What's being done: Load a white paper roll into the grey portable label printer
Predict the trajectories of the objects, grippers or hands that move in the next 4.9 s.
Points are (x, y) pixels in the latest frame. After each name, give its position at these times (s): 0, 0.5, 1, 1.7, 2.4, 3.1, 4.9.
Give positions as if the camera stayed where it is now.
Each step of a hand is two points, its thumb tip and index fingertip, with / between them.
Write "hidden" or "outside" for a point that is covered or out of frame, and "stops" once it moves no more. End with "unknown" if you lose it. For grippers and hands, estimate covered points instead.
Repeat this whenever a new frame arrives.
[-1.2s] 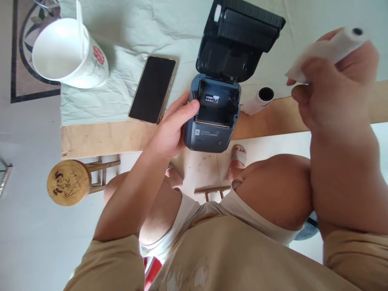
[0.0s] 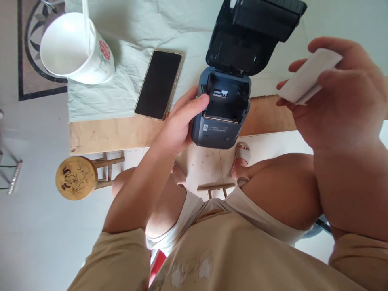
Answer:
white paper roll with wide black core: (310, 77) (233, 90) (223, 109) (224, 132) (222, 131) (222, 130) (329, 56)
left hand: (208, 89)/(220, 94) (206, 90)/(217, 93) (220, 115)/(213, 72) (219, 113)/(216, 79) (195, 88)/(213, 95) (194, 89)/(213, 90) (208, 87)/(225, 87)
right hand: (302, 87)/(310, 40) (238, 101)/(235, 93) (248, 110)/(248, 99) unknown

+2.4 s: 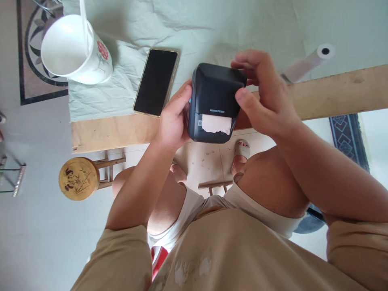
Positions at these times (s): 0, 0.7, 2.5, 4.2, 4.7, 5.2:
white paper roll with narrow core: (309, 63) (309, 63) hidden hidden (220, 100) (219, 107)
white paper roll with wide black core: (216, 124) (216, 122) (311, 44) (260, 83) stops
left hand: (189, 83)/(207, 88) (188, 84)/(206, 84) (201, 80)/(217, 80) (202, 83)/(217, 89) (199, 88)/(209, 74) (215, 121)/(204, 66)
right hand: (236, 94)/(233, 64) (230, 106)/(225, 66) (299, 62)/(280, 41) unknown

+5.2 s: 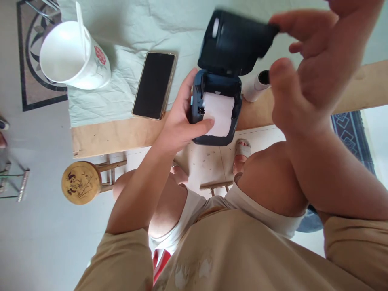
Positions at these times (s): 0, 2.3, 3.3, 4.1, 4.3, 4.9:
grey portable label printer: (216, 103) (216, 100) (215, 97) stops
white paper roll with narrow core: (218, 109) hidden (219, 92) (341, 28) (343, 37) (311, 64)
right hand: (283, 67)/outside (225, 113)/(232, 73) (244, 77)/(239, 79) (319, 37)/(307, 30) (306, 62)/(309, 45) (289, 90)/(309, 36)

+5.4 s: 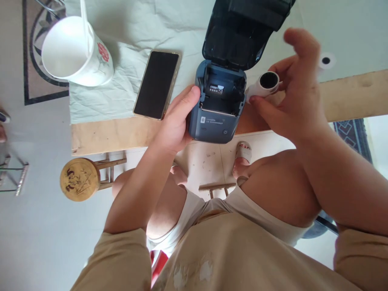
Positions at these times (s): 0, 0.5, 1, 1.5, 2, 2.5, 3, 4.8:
white paper roll with wide black core: (263, 86) (282, 73) (222, 89) (221, 106) (220, 125) (215, 128) (217, 132) (312, 56)
left hand: (195, 84)/(207, 99) (194, 84)/(210, 99) (202, 89)/(213, 94) (217, 116)/(214, 89) (215, 108)/(216, 83) (208, 97)/(213, 87) (191, 85)/(211, 91) (206, 90)/(217, 90)
right hand: (255, 106)/(280, 39) (259, 101)/(288, 26) (236, 97)/(230, 99) (254, 91)/(262, 54) (261, 72)/(255, 57) (222, 110)/(227, 74) (232, 111)/(237, 75) (304, 62)/(286, 48)

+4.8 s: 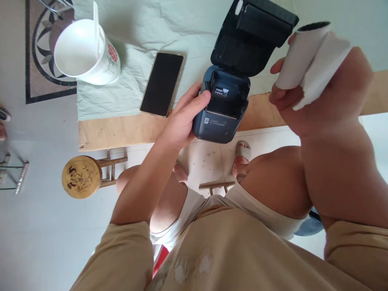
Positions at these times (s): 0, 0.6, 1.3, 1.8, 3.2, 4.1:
grey portable label printer: (222, 102) (224, 102) (222, 102) (223, 102) (226, 100) (227, 95)
white paper roll with narrow core: (311, 72) (311, 72) (306, 72) (341, 47) (227, 120) (232, 124)
white paper roll with wide black core: (303, 58) (264, 85) (262, 88) stops
left hand: (210, 87)/(220, 89) (209, 89)/(219, 90) (209, 90)/(220, 86) (210, 88)/(221, 89) (222, 115)/(216, 71) (204, 81)/(225, 73)
right hand: (297, 64)/(282, 51) (254, 102)/(261, 80) (291, 86)/(298, 55) (310, 63)/(320, 14) unknown

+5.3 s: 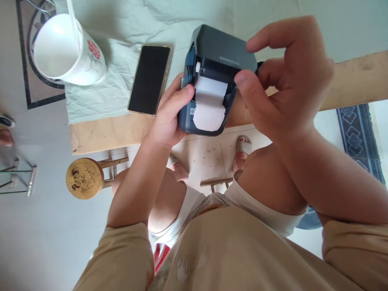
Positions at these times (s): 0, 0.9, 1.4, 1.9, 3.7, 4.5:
grey portable label printer: (211, 85) (206, 91) (208, 91) (211, 90) (207, 89) (203, 89)
white paper roll with narrow core: (211, 91) (233, 92) (324, 42) (297, 62) stops
white paper roll with wide black core: (257, 77) (257, 77) (257, 77) (257, 77) (241, 58) (204, 89)
left hand: (192, 79)/(202, 78) (191, 79)/(204, 81) (195, 79)/(200, 78) (192, 77)/(201, 82) (189, 74)/(200, 69) (203, 95)/(198, 73)
right hand: (238, 77)/(246, 61) (233, 109)/(233, 76) (292, 66)/(313, 39) unknown

